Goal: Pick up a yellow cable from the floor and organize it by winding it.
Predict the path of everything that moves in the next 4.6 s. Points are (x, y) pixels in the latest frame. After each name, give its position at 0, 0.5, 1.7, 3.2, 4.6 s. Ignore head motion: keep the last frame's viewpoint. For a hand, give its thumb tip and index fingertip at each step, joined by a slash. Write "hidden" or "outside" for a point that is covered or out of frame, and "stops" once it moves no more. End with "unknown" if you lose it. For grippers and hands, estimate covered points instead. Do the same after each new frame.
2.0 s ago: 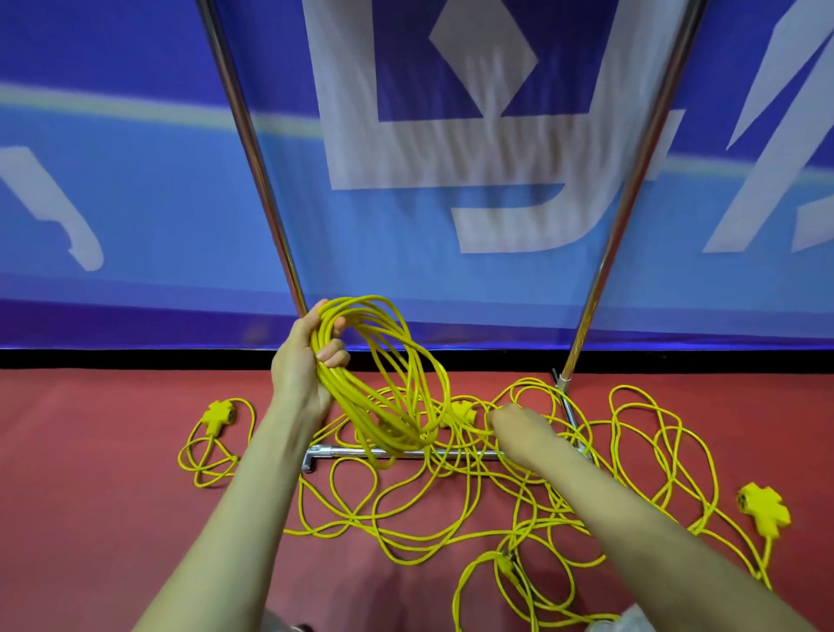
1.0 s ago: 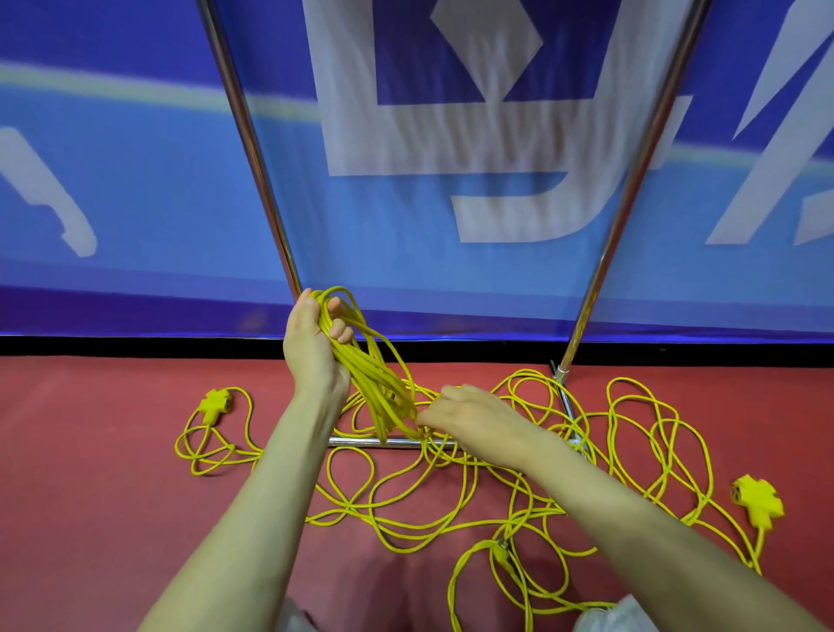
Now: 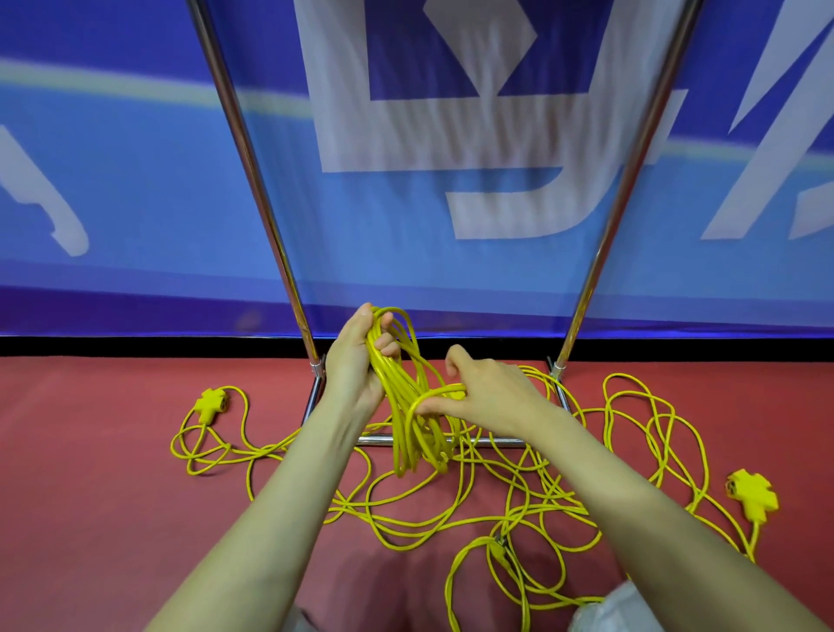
yellow extension cable: (408, 410) (417, 415) (388, 407) (369, 408) (356, 407)
left hand: (374, 307)/(379, 313) (416, 321)/(420, 308) (398, 322)/(399, 297) (397, 338)/(383, 315) (335, 296)/(346, 282)
right hand: (415, 405)/(452, 369) (424, 368)/(457, 350) (455, 385)/(459, 387) (482, 310)/(468, 305) (510, 368)/(508, 378)

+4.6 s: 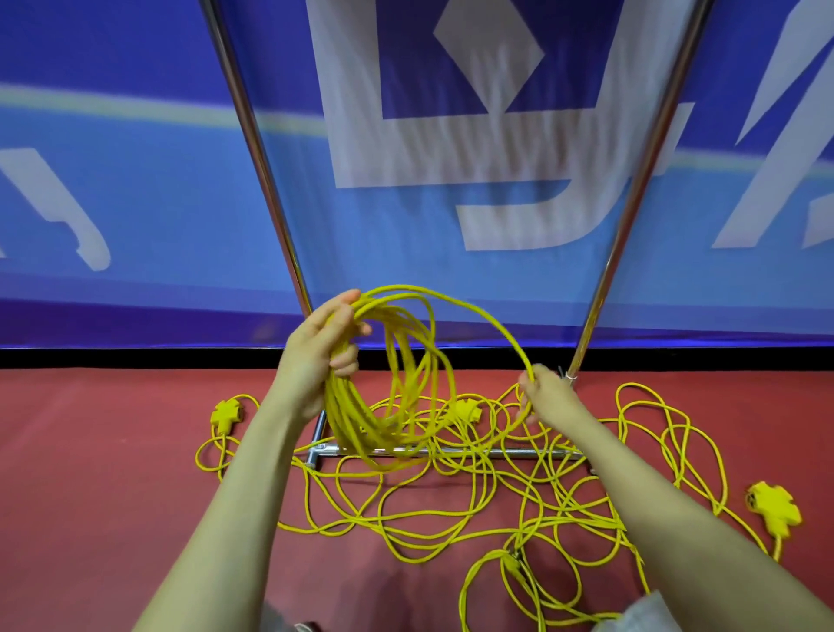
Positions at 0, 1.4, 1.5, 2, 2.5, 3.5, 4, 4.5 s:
yellow extension cable: (371, 417) (395, 423) (385, 421) (373, 400) (368, 392) (389, 399) (425, 421) (412, 429)
left hand: (352, 309)/(362, 295) (392, 325)/(393, 308) (376, 319)/(378, 305) (323, 301)/(325, 289) (316, 307)/(308, 298) (336, 321)/(323, 315) (411, 327)/(403, 317) (437, 347)/(431, 329)
right hand: (522, 379)/(520, 388) (519, 344)/(522, 328) (522, 337)/(520, 323) (522, 399)/(507, 384) (521, 406)/(494, 394) (475, 419)/(456, 422) (434, 395)/(462, 369) (435, 384)/(455, 363)

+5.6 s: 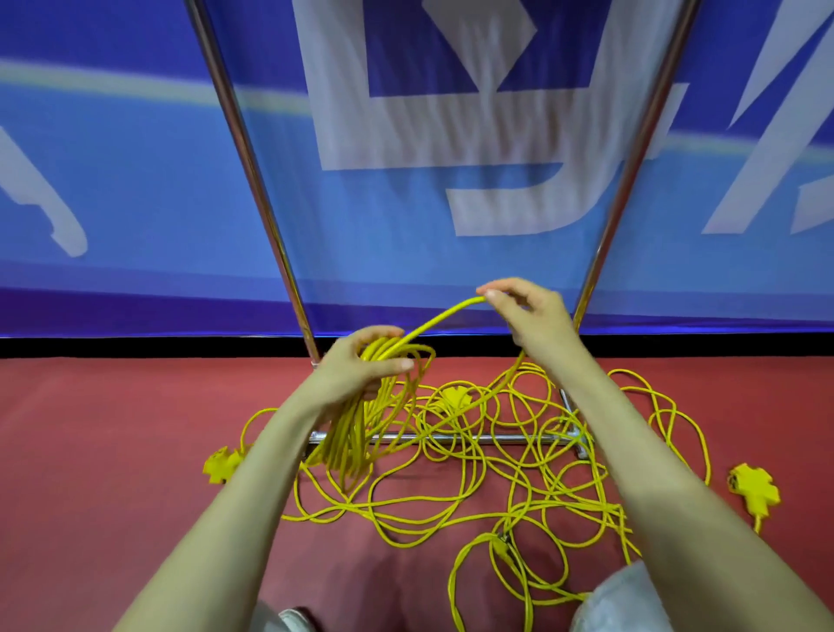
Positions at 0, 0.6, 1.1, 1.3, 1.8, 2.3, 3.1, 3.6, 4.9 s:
yellow extension cable: (358, 424) (429, 430) (373, 442) (423, 452) (437, 442) (395, 421) (368, 420) (373, 394) (418, 424)
left hand: (409, 365)/(406, 339) (371, 309)/(391, 290) (429, 387)/(415, 354) (464, 407)/(451, 373) (470, 393)/(451, 361) (412, 335)/(384, 318) (342, 306)/(350, 307) (314, 297)/(321, 301) (400, 314)/(400, 323)
right hand: (487, 294)/(478, 294) (493, 396)/(488, 398) (518, 303)/(501, 296) (491, 313)/(480, 301) (500, 303)/(504, 311) (463, 347)/(454, 345) (541, 385)/(532, 362) (518, 403)/(506, 387) (426, 419)/(449, 393)

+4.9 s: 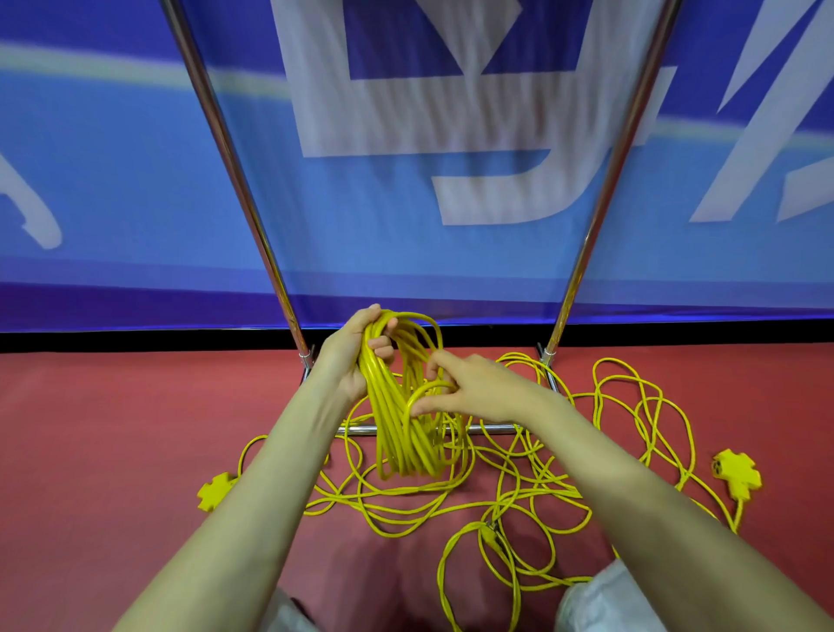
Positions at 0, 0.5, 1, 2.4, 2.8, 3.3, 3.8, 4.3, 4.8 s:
yellow extension cable: (401, 417) (402, 416) (394, 419) (475, 439) (404, 408) (385, 412) (366, 410) (379, 383) (371, 371)
left hand: (383, 305)/(383, 315) (409, 314)/(415, 329) (438, 331)/(438, 328) (491, 385)/(476, 345) (424, 338)/(399, 308) (407, 329)/(360, 301) (389, 325)/(364, 309) (324, 280)/(317, 279) (284, 299)/(275, 308)
right hand: (409, 412)/(433, 385) (414, 358)/(420, 338) (448, 353)/(435, 314) (501, 282)/(497, 282) (420, 397)/(419, 396) (456, 341)/(447, 330) (533, 350)/(525, 342) (484, 411)/(460, 399) (452, 408)/(426, 395)

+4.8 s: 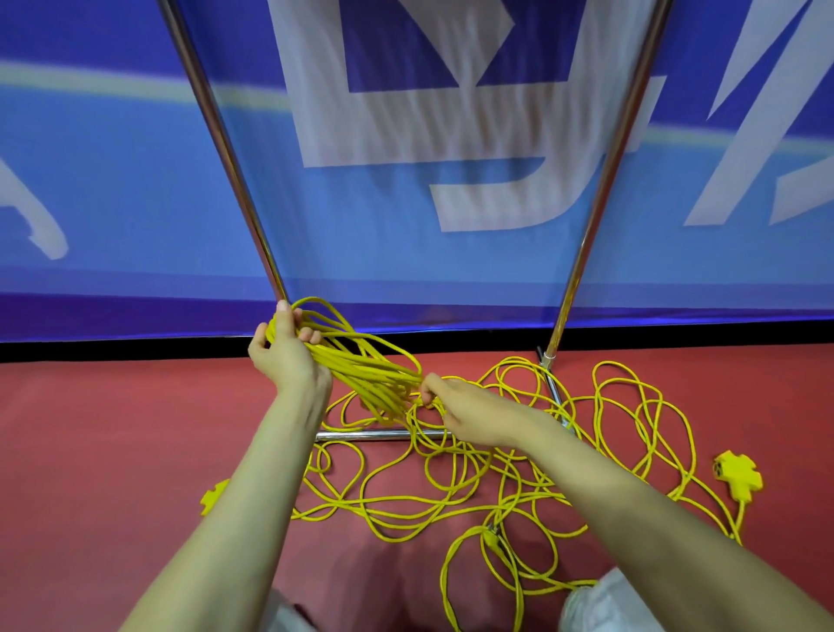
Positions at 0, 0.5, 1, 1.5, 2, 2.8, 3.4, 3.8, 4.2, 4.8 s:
yellow extension cable: (371, 375) (381, 385) (387, 405) (407, 419) (393, 429) (388, 424) (379, 419) (391, 428) (404, 422) (382, 409)
left hand: (286, 306)/(277, 315) (315, 304)/(312, 319) (344, 312)/(344, 325) (404, 318)/(394, 314) (432, 340)/(421, 335) (420, 357)/(416, 339) (372, 322)/(364, 300) (437, 381)/(413, 346) (431, 362)/(402, 337) (397, 329)/(380, 310)
right hand: (451, 411)/(425, 398) (425, 390)/(422, 365) (424, 399)/(440, 364) (415, 381)/(443, 370) (432, 348)/(451, 322) (469, 321)/(464, 317) (492, 356)/(489, 346) (464, 307)/(462, 301) (463, 346)/(453, 342) (499, 317)/(500, 316)

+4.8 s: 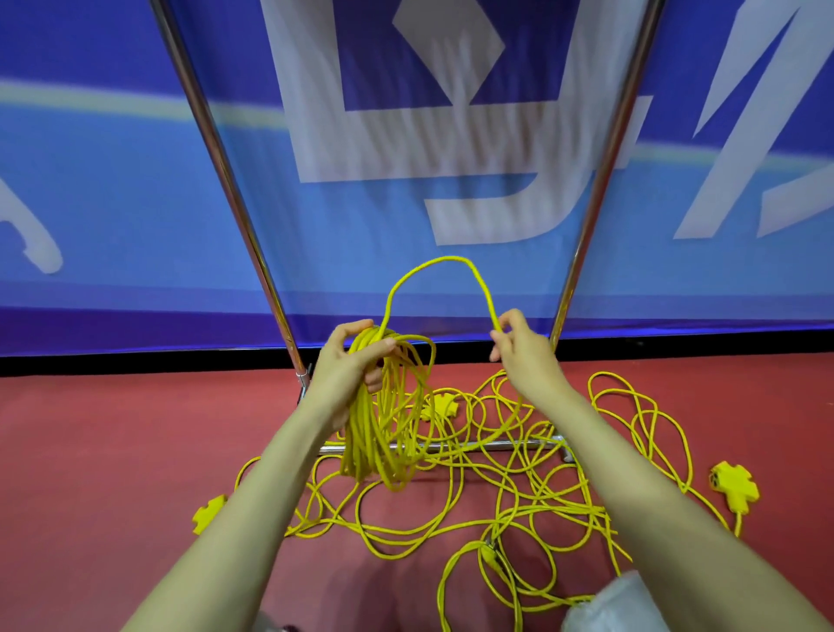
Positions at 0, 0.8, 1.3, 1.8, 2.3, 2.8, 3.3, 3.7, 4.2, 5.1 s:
yellow extension cable: (378, 424) (392, 427) (385, 399) (365, 380) (376, 394) (393, 401) (377, 407) (373, 419) (370, 414) (371, 423)
left hand: (393, 343)/(376, 324) (329, 321)/(341, 312) (320, 300)/(316, 299) (288, 321)/(280, 330) (301, 336)/(297, 339) (320, 341)/(318, 344) (324, 322)/(325, 327) (346, 318)/(345, 321) (371, 321)/(363, 314) (404, 346)/(388, 329)
right hand: (494, 330)/(495, 329) (530, 391)/(507, 371) (506, 408)/(480, 397) (451, 424)/(437, 407) (446, 414)/(438, 398) (460, 392)/(443, 386) (419, 407)/(435, 408) (405, 409)/(401, 387) (394, 422)/(391, 390) (405, 363)/(412, 346)

